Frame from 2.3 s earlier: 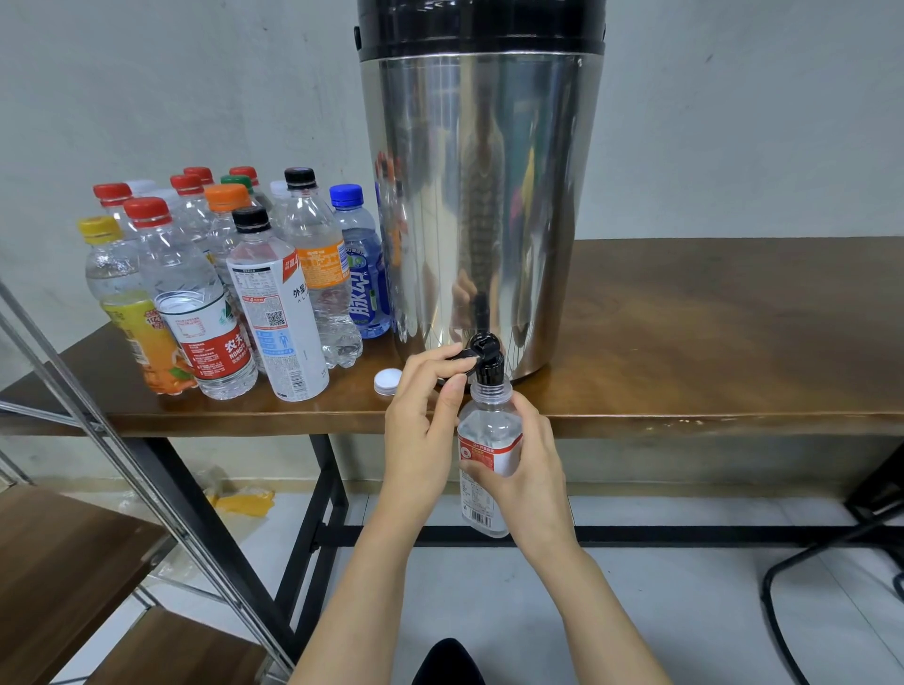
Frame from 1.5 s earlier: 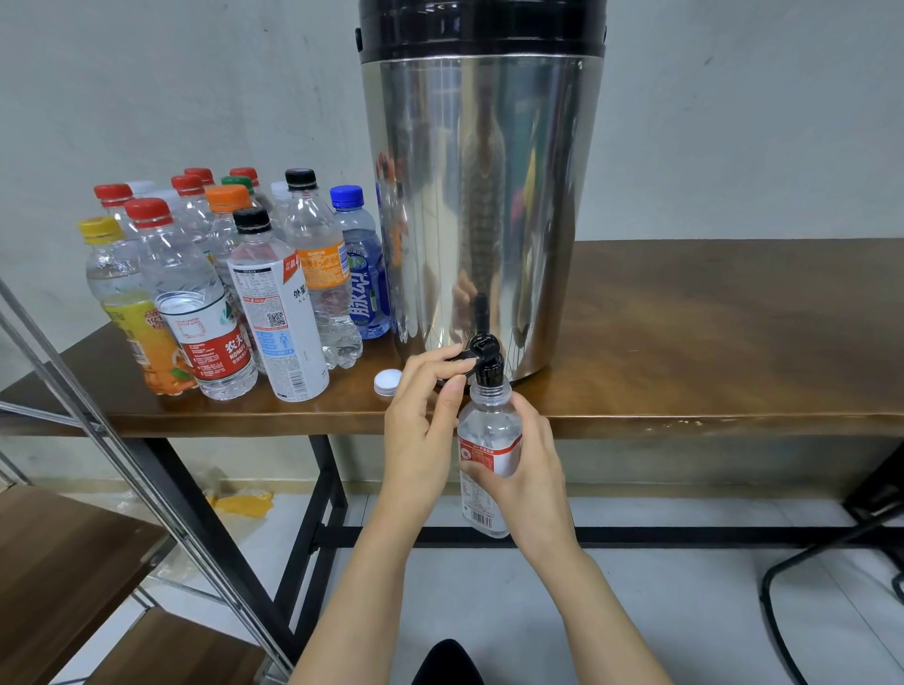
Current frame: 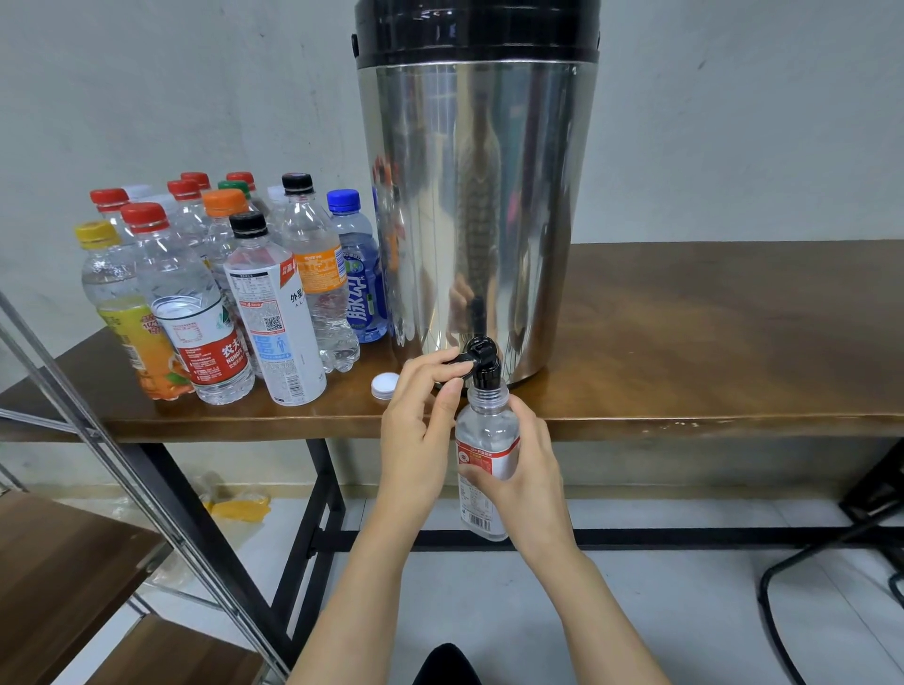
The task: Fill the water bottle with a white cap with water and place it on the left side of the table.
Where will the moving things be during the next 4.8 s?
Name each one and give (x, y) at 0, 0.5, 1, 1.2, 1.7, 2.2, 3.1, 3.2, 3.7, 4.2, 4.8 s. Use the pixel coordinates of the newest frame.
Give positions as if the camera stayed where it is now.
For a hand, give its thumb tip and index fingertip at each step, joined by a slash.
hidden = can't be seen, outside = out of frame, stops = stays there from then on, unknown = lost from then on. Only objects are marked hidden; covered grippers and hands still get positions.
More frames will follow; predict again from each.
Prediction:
clear bottle with red and white label: (486, 460) (486, 462) (487, 461) (487, 462) (488, 478) (460, 509) (431, 493) (428, 491) (421, 487) (404, 461) (352, 358)
white bottle cap: (384, 384) (384, 384) (384, 384) (384, 384) (384, 384) (390, 394) (397, 400) (393, 394) (407, 388) (377, 367) (332, 275)
black dispenser tap lever: (468, 359) (467, 361) (470, 360) (483, 345) (484, 324) stops
left hand: (450, 376)/(471, 362) (460, 380)/(475, 362) (459, 371)/(470, 353) (479, 337)/(484, 338) (385, 363)/(378, 343) (395, 399)/(393, 383) (427, 409)/(421, 366) (425, 401)/(414, 361) (415, 372)/(431, 353) (412, 366)/(386, 334) (262, 322)/(231, 286)
right hand: (458, 467)/(498, 394) (456, 468)/(496, 393) (458, 467)/(499, 395) (459, 467)/(498, 396) (463, 489)/(497, 418) (428, 528)/(466, 443) (393, 512)/(431, 408) (390, 511)/(429, 405) (385, 503)/(424, 399) (367, 474)/(409, 381) (321, 369)/(362, 277)

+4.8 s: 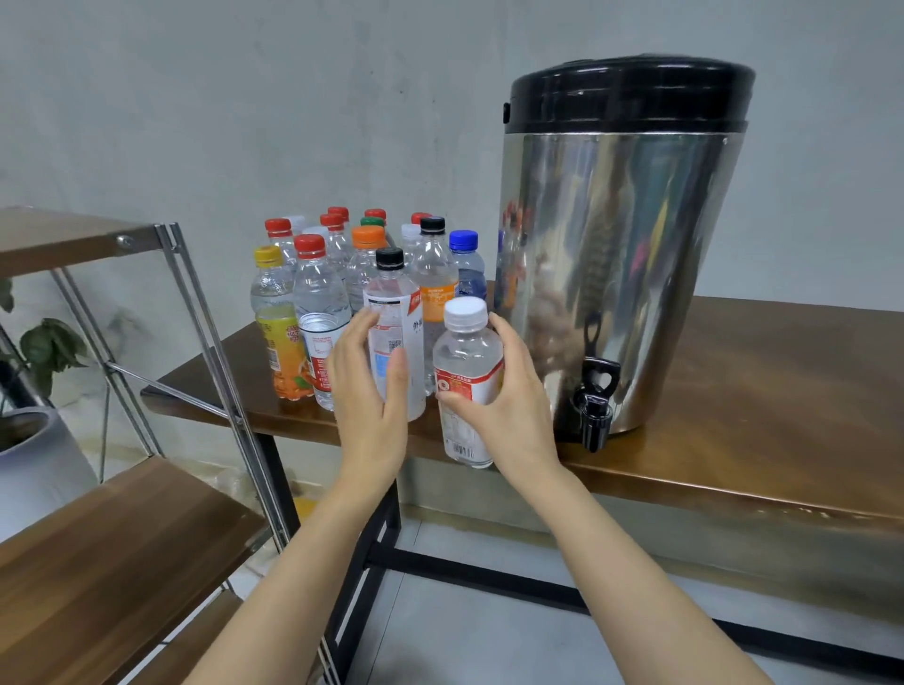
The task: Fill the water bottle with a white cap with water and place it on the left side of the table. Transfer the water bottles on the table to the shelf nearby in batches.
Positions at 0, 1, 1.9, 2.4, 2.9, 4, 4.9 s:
clear bottle with red and white label: (468, 388) (448, 359) stops
white bottle cap: (465, 312) (450, 294) stops
red-capped water bottle with red label: (321, 318) (321, 318) (321, 318) (323, 330) (172, 452) outside outside
black-capped bottle with white label: (395, 332) (395, 332) (395, 332) (376, 342) (246, 402) outside outside
left hand: (397, 346)/(374, 311) (401, 390)/(368, 341) (348, 297)/(318, 227) (349, 325)/(314, 239) (206, 428)/(134, 325) outside outside
right hand: (437, 394)/(484, 315) (440, 386)/(466, 318) (358, 310)/(392, 231) (344, 331)/(351, 246) (202, 405)/(210, 281) outside outside

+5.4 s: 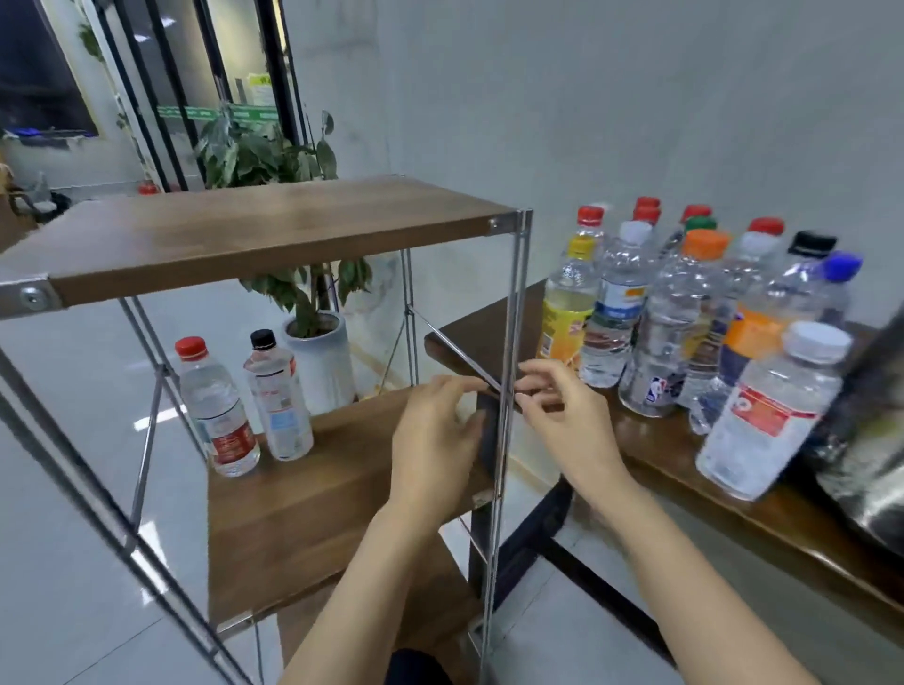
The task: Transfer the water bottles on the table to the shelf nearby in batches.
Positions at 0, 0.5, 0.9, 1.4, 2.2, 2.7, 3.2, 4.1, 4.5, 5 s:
yellow-capped juice bottle: (568, 311) (568, 311) (579, 316) (590, 334) (372, 390) (351, 382) (345, 376) (331, 379) stops
orange-capped clear bottle: (674, 328) (674, 328) (675, 321) (661, 329) (448, 408) (395, 376) (383, 368) (378, 361) stops
left hand: (476, 415)/(485, 386) (599, 280)/(594, 218) (602, 309)/(592, 233) (618, 334)/(603, 250) (409, 382)/(361, 290) (371, 364)/(326, 315) (359, 365)/(326, 324) (367, 362)/(361, 327) (490, 357)/(489, 307) (573, 271)/(605, 205)
right hand: (518, 398)/(515, 369) (652, 279)/(717, 202) (644, 289)/(694, 226) (626, 318)/(671, 239) (407, 393)/(441, 299) (361, 365)/(386, 307) (358, 356)/(374, 305) (397, 369)/(398, 320) (529, 355)/(539, 296) (627, 275)/(664, 202)

